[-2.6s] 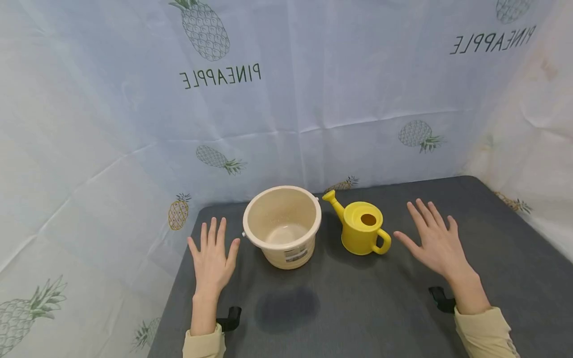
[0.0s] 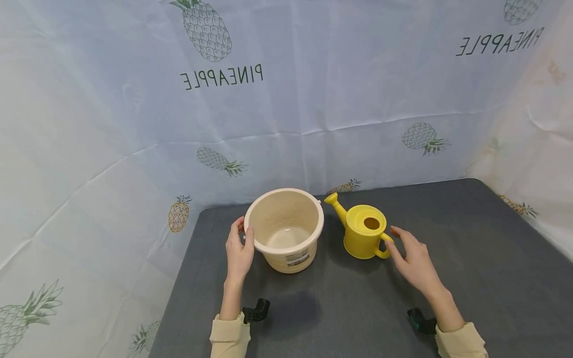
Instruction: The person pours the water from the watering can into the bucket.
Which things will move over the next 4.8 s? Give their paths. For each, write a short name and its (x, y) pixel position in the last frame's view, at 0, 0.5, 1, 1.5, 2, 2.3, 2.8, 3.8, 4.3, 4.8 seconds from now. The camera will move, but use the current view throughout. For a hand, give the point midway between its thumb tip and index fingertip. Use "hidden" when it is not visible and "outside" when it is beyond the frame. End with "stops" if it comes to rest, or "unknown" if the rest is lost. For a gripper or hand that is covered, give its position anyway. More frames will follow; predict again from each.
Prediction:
right hand: (391, 239) (387, 244) (385, 246) (386, 243) (387, 243) (386, 241) (385, 239) (384, 233) (386, 233) (391, 227)

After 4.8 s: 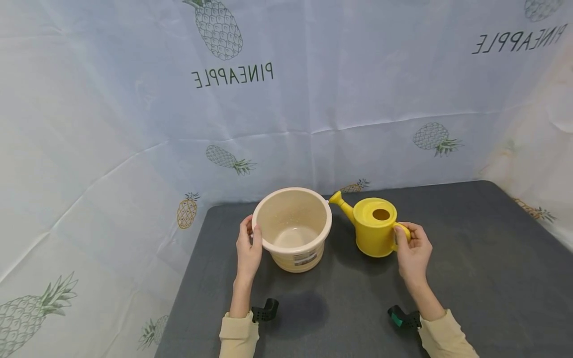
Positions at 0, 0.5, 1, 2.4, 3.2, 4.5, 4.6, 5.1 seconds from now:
right hand: (402, 229) (411, 219) (413, 216) (396, 214) (396, 214) (394, 209) stops

